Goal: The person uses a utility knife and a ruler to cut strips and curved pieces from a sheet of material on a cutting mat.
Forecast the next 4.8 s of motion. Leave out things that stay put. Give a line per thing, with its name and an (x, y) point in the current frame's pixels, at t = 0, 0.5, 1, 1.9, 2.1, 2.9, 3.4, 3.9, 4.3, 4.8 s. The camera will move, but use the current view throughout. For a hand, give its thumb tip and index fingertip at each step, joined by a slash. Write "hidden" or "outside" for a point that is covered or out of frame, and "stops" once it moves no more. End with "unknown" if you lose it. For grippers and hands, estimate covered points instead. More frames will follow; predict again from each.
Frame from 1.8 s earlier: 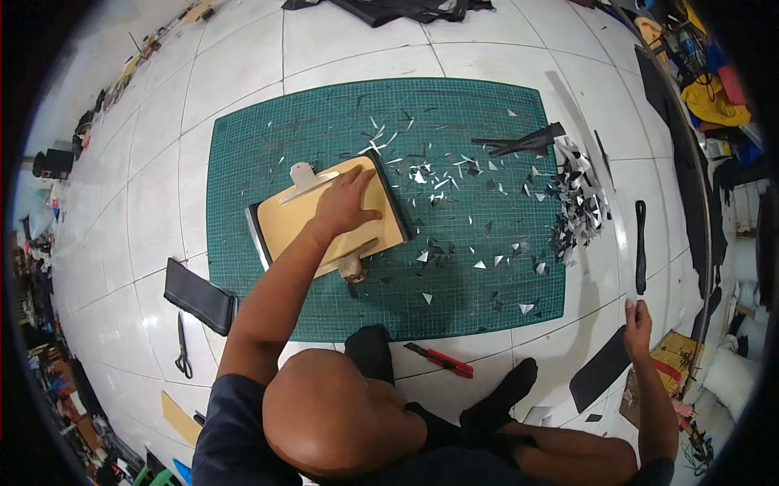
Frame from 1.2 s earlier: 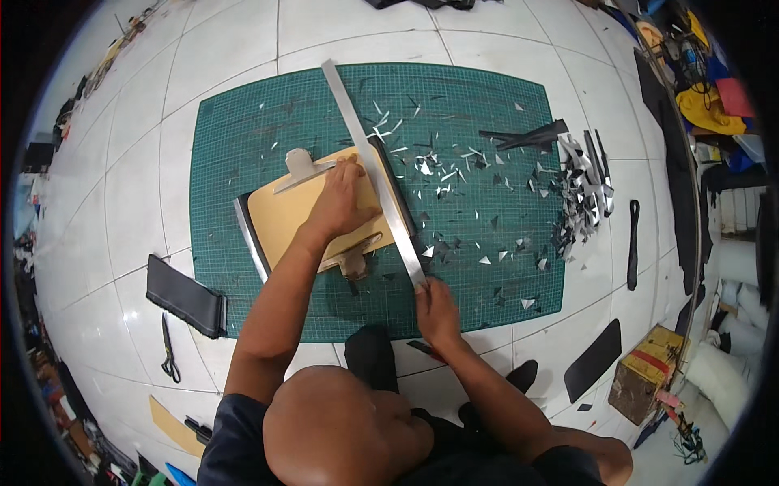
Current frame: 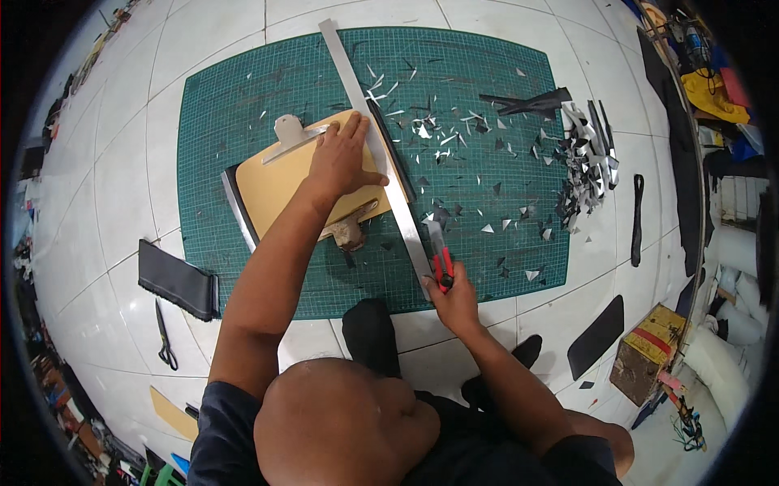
red utility knife: (442, 259) (448, 260) (446, 263) (441, 265) (442, 265) (437, 275) (427, 278) (427, 282) (428, 282) (439, 265)

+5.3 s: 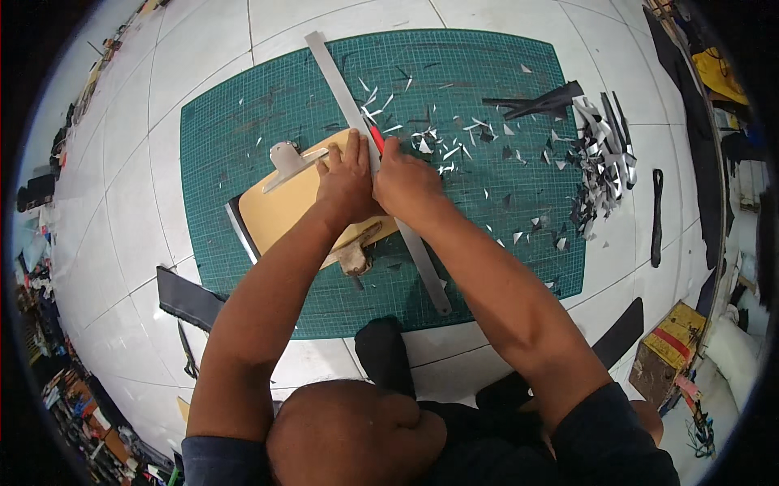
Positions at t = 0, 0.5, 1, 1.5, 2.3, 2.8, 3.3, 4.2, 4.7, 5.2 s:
long steel ruler: (374, 164) (366, 152) (385, 176) (377, 171) (374, 167) (380, 177) (374, 179) (379, 174) (372, 157) (384, 182)
red utility knife: (377, 139) (371, 132) (439, 261) (380, 147) (375, 140) (441, 255) (409, 148) (394, 125) (373, 133) (439, 259)
bunch of black and silver offcut strips: hidden hidden hidden hidden hidden (394, 172) (378, 151) (433, 155) stops
right hand: (383, 171)/(394, 151) (376, 154)/(386, 143) (452, 287)/(454, 273) (383, 180)/(396, 164) (389, 168)/(395, 153) (455, 285)/(459, 262) (391, 153)/(396, 151) (396, 148)/(411, 132) (382, 163)/(390, 145) (447, 286)/(456, 269)

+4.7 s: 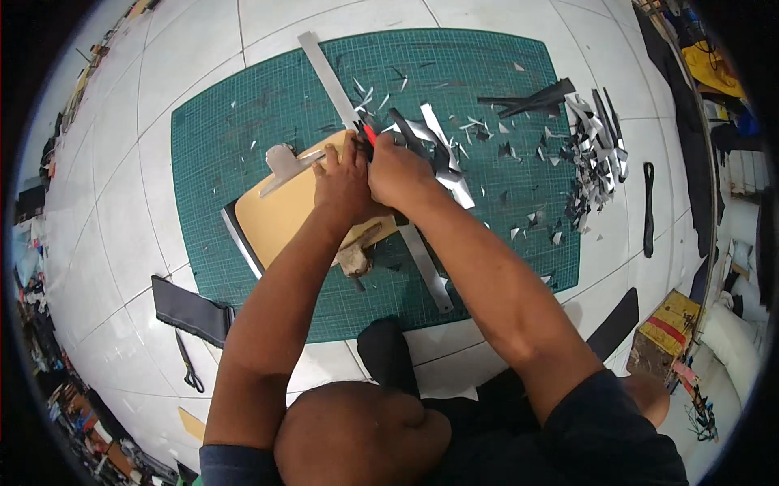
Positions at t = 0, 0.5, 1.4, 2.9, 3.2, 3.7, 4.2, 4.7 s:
long steel ruler: (369, 159) (382, 184) (372, 183) (379, 180) (382, 180) (371, 166) (378, 179) (379, 179)
red utility knife: (370, 135) (438, 258) (470, 134) (409, 162) (476, 136) (376, 146) (386, 172) (430, 159)
bunch of black and silver offcut strips: (433, 152) (433, 152) (450, 163) (467, 162) (464, 157) (563, 180) stops
right hand: (380, 165)/(388, 146) (448, 285)/(455, 267) (450, 155)/(465, 147) (392, 181)/(400, 173) (451, 139)/(458, 139) (381, 171)/(390, 155) (395, 192)/(401, 179) (414, 179)/(425, 170)

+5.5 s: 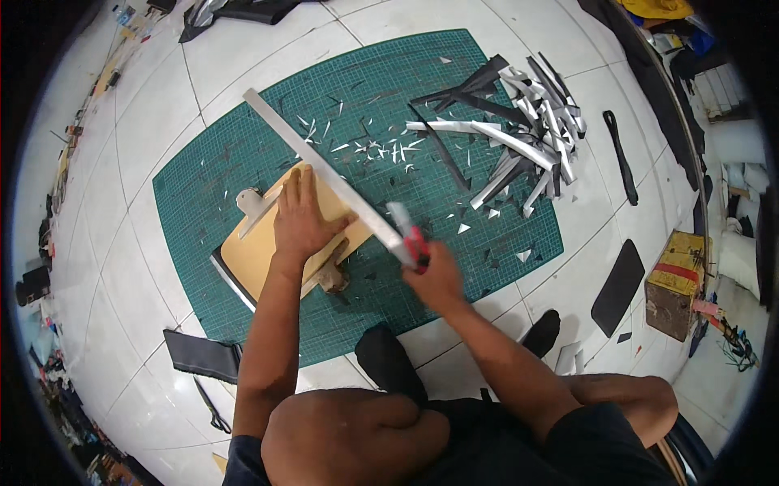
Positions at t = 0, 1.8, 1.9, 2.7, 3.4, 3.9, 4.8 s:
long steel ruler: (333, 180) (427, 164) stops
red utility knife: (413, 239) (482, 243) (483, 242) (477, 227) (499, 212) stops
tan template with stacked dark sheets: (290, 237) (295, 243) (294, 244) (297, 240) (273, 247) (263, 259) (288, 228)
shiny metal bulldog clip: (253, 207) (253, 207) (253, 207) (253, 207) (253, 207) (253, 207) (310, 193)
tarnished metal bulldog clip: (331, 275) (331, 275) (331, 275) (331, 275) (294, 270) (288, 257) (250, 260)
left hand: (347, 217)/(307, 166) (357, 235)/(340, 202) (358, 235)/(341, 202) (263, 270)/(240, 261) (250, 278)/(237, 261) (245, 281)/(233, 264) (270, 262)/(241, 243)
right hand: (404, 267)/(423, 250) (470, 259)/(482, 248) (468, 258)/(480, 248) (469, 242)/(482, 235) (364, 264)/(365, 238) (359, 273)/(360, 246) (319, 185)/(330, 177)

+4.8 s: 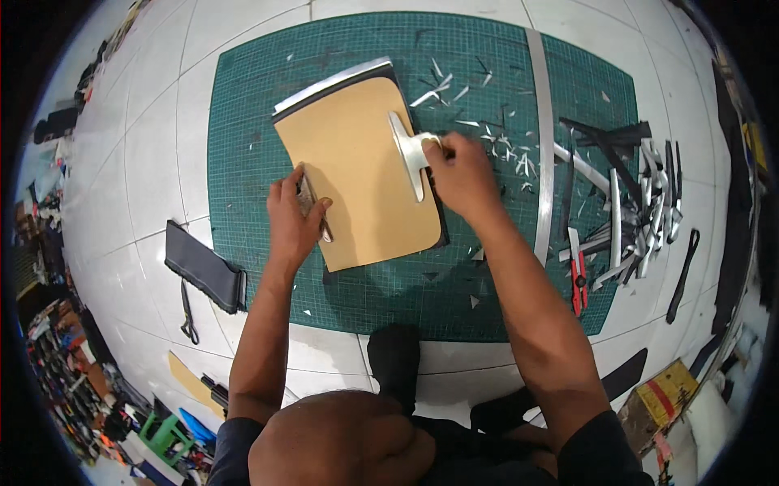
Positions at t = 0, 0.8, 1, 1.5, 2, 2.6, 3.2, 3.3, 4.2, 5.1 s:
shiny metal bulldog clip: (413, 153) (494, 144) stops
tarnished metal bulldog clip: (312, 204) (313, 203) (318, 200) (312, 202) (308, 202) (248, 227) stops
left hand: (323, 200)/(299, 165) (325, 199)/(300, 163) (328, 197)/(304, 161) (302, 201)/(286, 186) (290, 201)/(284, 196) (315, 216)/(309, 208) (321, 214)/(326, 212) (322, 214)/(326, 211) (329, 217)/(316, 208) (399, 212)/(391, 157)
right hand: (425, 148)/(438, 143) (456, 178)/(478, 156) (420, 191)/(438, 169) (419, 191)/(435, 174) (418, 190)/(435, 171) (416, 189)/(435, 171) (419, 190)/(440, 170) (421, 189)/(441, 170) (427, 186)/(438, 169) (423, 183)/(424, 171)

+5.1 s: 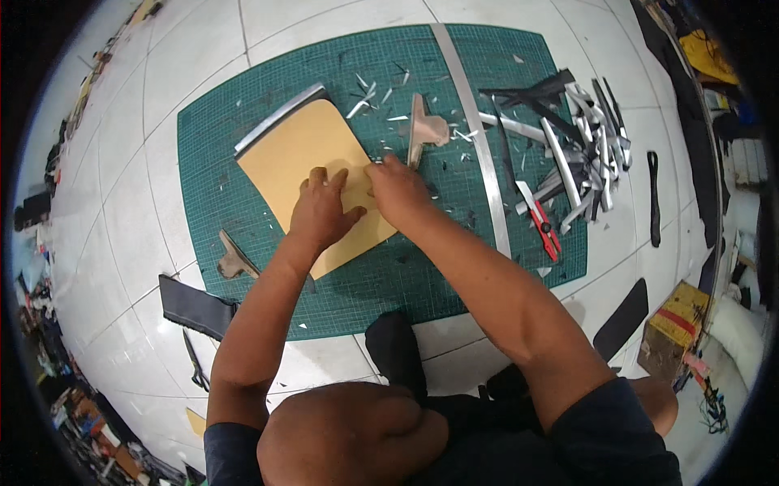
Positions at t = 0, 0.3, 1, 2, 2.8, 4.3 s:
shiny metal bulldog clip: (425, 129) (425, 129) (434, 256) (401, 233) (369, 172) (369, 152)
left hand: (362, 212)/(343, 167) (364, 225)/(344, 166) (355, 248)/(337, 166) (362, 253)/(338, 168) (369, 252)/(345, 170) (233, 251)/(232, 255)
right hand: (377, 182)/(375, 172) (383, 171)/(388, 153) (446, 252)/(451, 241) (412, 219)/(417, 224) (378, 156)/(389, 160) (457, 229)/(458, 212)

